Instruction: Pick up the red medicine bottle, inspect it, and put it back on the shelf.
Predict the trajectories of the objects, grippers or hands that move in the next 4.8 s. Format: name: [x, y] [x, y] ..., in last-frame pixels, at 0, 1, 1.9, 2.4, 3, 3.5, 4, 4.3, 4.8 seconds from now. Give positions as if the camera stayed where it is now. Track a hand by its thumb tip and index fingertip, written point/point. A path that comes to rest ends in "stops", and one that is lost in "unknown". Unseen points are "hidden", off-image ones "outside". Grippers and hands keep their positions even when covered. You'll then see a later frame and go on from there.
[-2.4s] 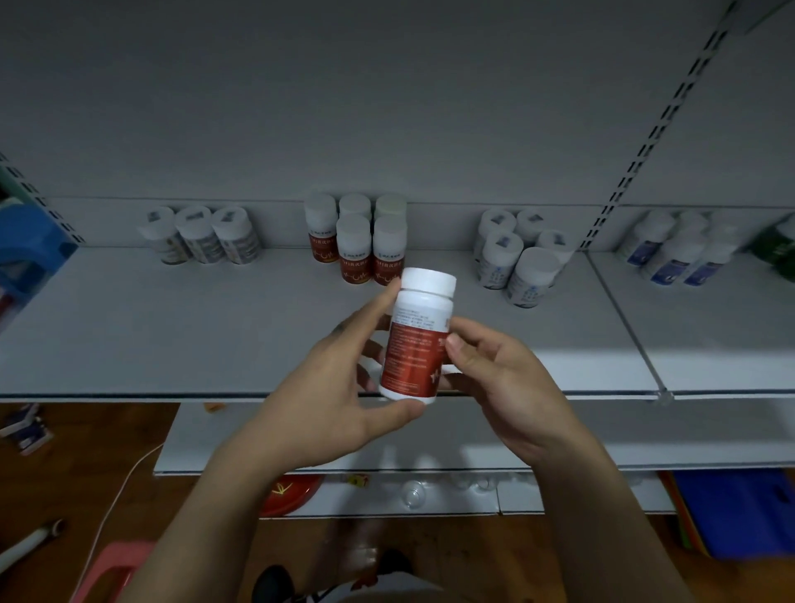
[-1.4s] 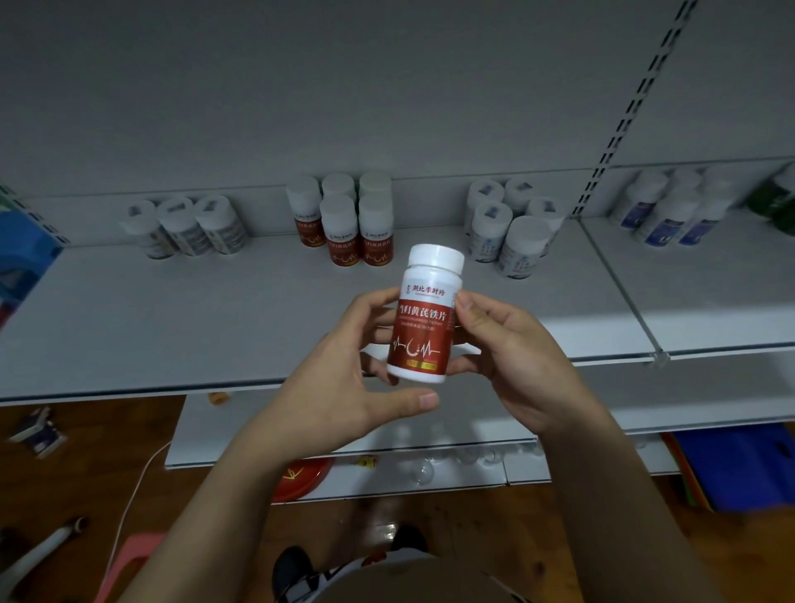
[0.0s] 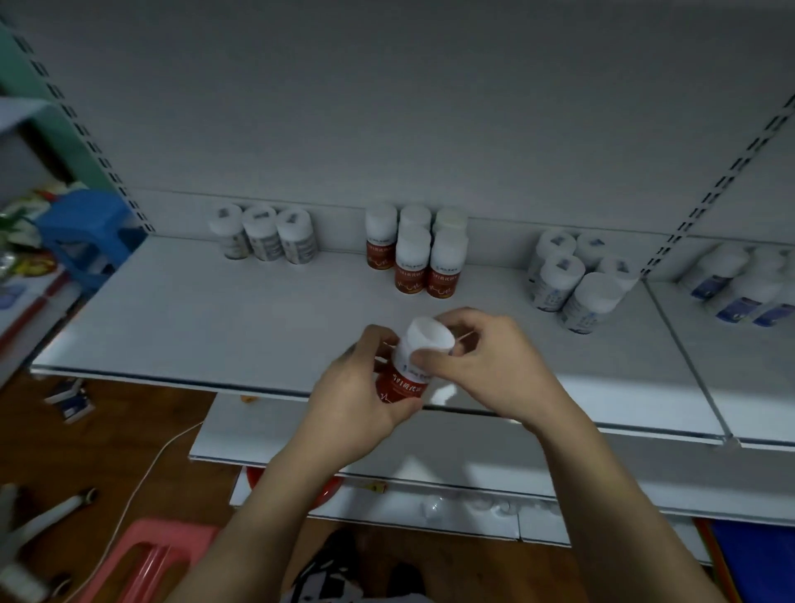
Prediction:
red-label medicine bottle: [412, 361] [374, 262] stops
red-label medicine bottle: [411, 260] [411, 260] [413, 271] [556, 370] [650, 427] [601, 398] [590, 395] [591, 403] [606, 411]
left hand: [426, 397]/[398, 343] [335, 315]/[331, 277] [363, 325]/[355, 272] [574, 474]/[534, 289] [752, 571]/[706, 347] [653, 511]/[618, 316] [645, 515]/[606, 305] [651, 523]/[619, 311] [694, 544]/[606, 323]
right hand: [414, 356]/[425, 333] [368, 242]/[391, 213] [408, 262]/[425, 230] [592, 310]/[585, 298] [686, 419]/[638, 374] [629, 424]/[598, 351] [609, 433]/[580, 360] [609, 446]/[574, 373] [673, 445]/[575, 384]

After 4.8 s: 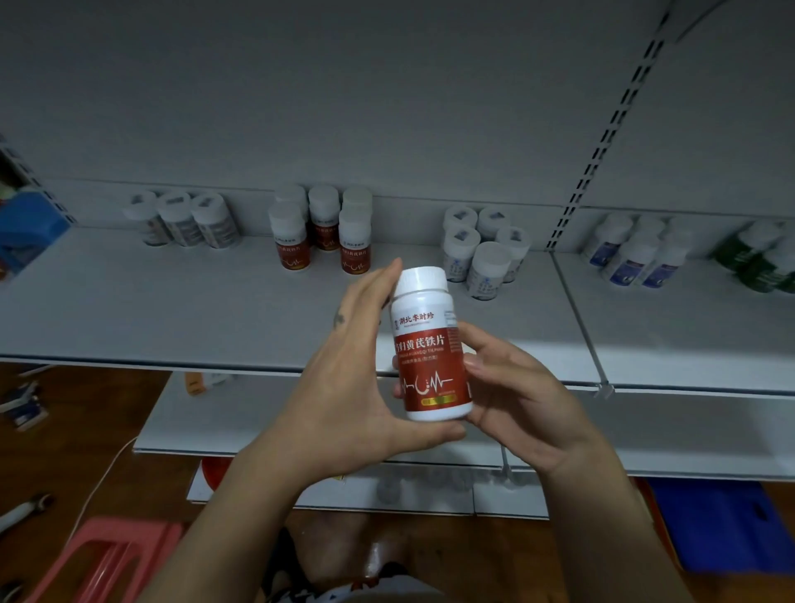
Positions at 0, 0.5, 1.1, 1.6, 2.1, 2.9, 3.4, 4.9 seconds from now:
red-label medicine bottle: [430, 344] [433, 348] [448, 339] [439, 335] [436, 332] [432, 327] [385, 327] [323, 238]
left hand: [467, 440]/[410, 260] [458, 437]/[425, 259] [475, 438]/[423, 258] [466, 417]/[423, 264] [469, 379]/[433, 285] [439, 359]/[425, 291] [400, 364]/[371, 304] [271, 296]/[263, 261]
right hand: [453, 358]/[412, 325] [439, 382]/[416, 342] [461, 347]/[427, 325] [469, 332]/[436, 315] [460, 331]/[436, 321] [461, 334]/[440, 320] [408, 319]/[402, 293] [337, 228]/[350, 207]

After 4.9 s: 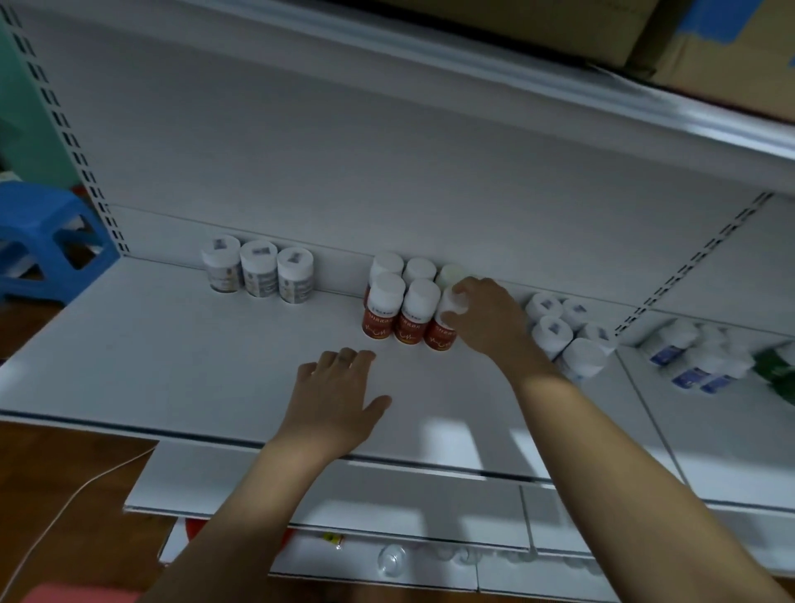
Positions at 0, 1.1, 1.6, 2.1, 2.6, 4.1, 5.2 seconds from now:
red-label medicine bottle: [446, 320] [596, 449] [681, 478] [645, 471] [543, 435] [508, 415] [523, 412]
left hand: [392, 384]/[375, 340] [635, 538]/[614, 366] [775, 578]/[703, 403] [722, 581]/[649, 391] [615, 530]/[547, 368] [538, 473]/[501, 342] [572, 499]/[518, 374]
right hand: [445, 310]/[456, 289] [619, 398]/[614, 383] [729, 497]/[668, 456] [688, 491]/[630, 456] [567, 455]/[523, 424] [538, 407]/[494, 400] [540, 433]/[514, 403]

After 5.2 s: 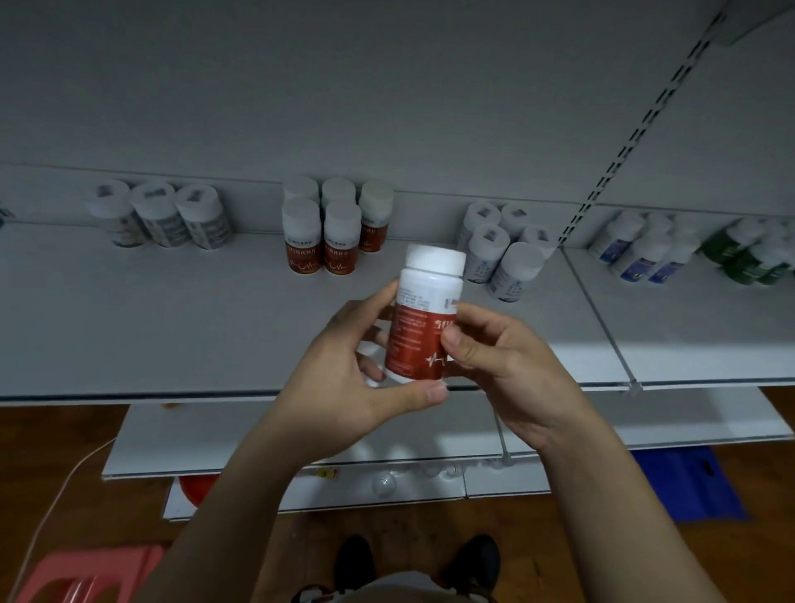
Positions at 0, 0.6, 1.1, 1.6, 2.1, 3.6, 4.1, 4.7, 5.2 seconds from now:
red-label medicine bottle: [422, 315] [417, 312] [406, 326] [390, 315] [381, 239] stops
red-label medicine bottle: [375, 216] [375, 216] [375, 216] [375, 216] [375, 216] [456, 221] [486, 358] [448, 350] [435, 345]
left hand: [457, 390]/[413, 274] [440, 376]/[401, 286] [412, 366]/[402, 304] [401, 347]/[380, 291] [352, 289]/[321, 251] [425, 300]/[400, 234] [514, 466]/[484, 258] [501, 448]/[445, 247] [467, 436]/[428, 250]
right hand: [437, 332]/[419, 309] [438, 333]/[425, 314] [434, 329]/[421, 321] [388, 304]/[403, 281] [377, 233]/[392, 205] [469, 167]/[467, 157] [507, 284]/[492, 288] [464, 362]/[443, 326] [451, 359]/[425, 325]

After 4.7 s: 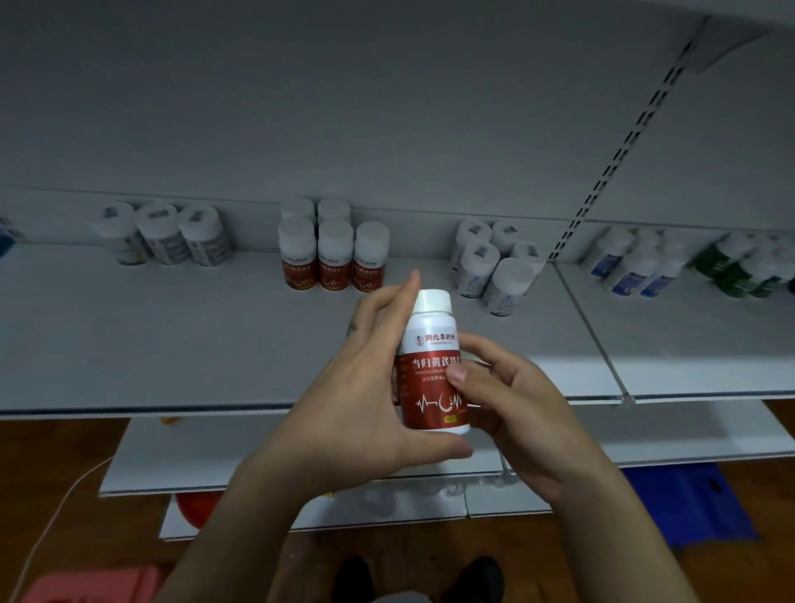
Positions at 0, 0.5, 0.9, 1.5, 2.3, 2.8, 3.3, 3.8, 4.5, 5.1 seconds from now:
red-label medicine bottle: [432, 363] [418, 358] [409, 349] [411, 356] [416, 363] [408, 354] [394, 343] [413, 338] [452, 357] [440, 355]
left hand: [479, 458]/[424, 264] [447, 446]/[409, 266] [431, 433]/[391, 262] [443, 444]/[395, 270] [447, 453]/[416, 283] [435, 433]/[390, 265] [424, 426]/[374, 263] [424, 405]/[395, 282] [442, 398]/[437, 340] [453, 408]/[430, 327]
right hand: [445, 374]/[428, 340] [433, 371]/[409, 338] [418, 371]/[411, 321] [427, 374]/[404, 338] [427, 359]/[406, 345] [400, 380]/[395, 350] [405, 370]/[385, 340] [434, 343]/[413, 323] [475, 370]/[457, 340] [475, 349]/[461, 337]

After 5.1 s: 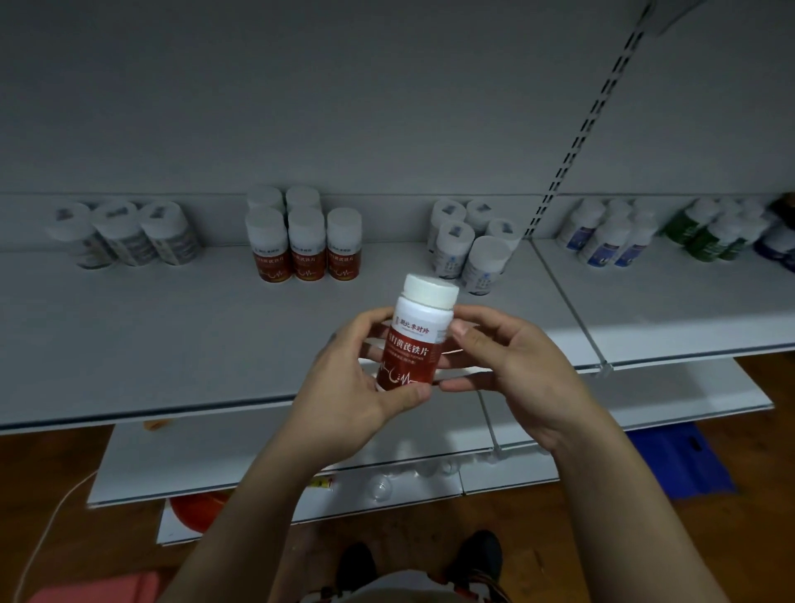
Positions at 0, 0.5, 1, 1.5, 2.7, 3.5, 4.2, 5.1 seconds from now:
red-label medicine bottle: [416, 336] [371, 306] [389, 204] [340, 194] hidden [341, 197] stops
red-label medicine bottle: [303, 198] [303, 198] [303, 198] [303, 198] [294, 196] [429, 315] [438, 344] [395, 338]
left hand: [432, 387]/[404, 308] [393, 351]/[367, 282] [338, 290]/[308, 251] [318, 290]/[290, 260] [292, 292]/[264, 261] [421, 393]/[378, 242] [469, 439]/[425, 260] [424, 418]/[386, 257]
right hand: [450, 327]/[436, 317] [379, 278]/[399, 264] [387, 197]/[409, 188] [333, 198]/[354, 190] [281, 190]/[307, 178] [428, 259]/[435, 247] [456, 362]/[430, 332] [403, 364]/[381, 333]

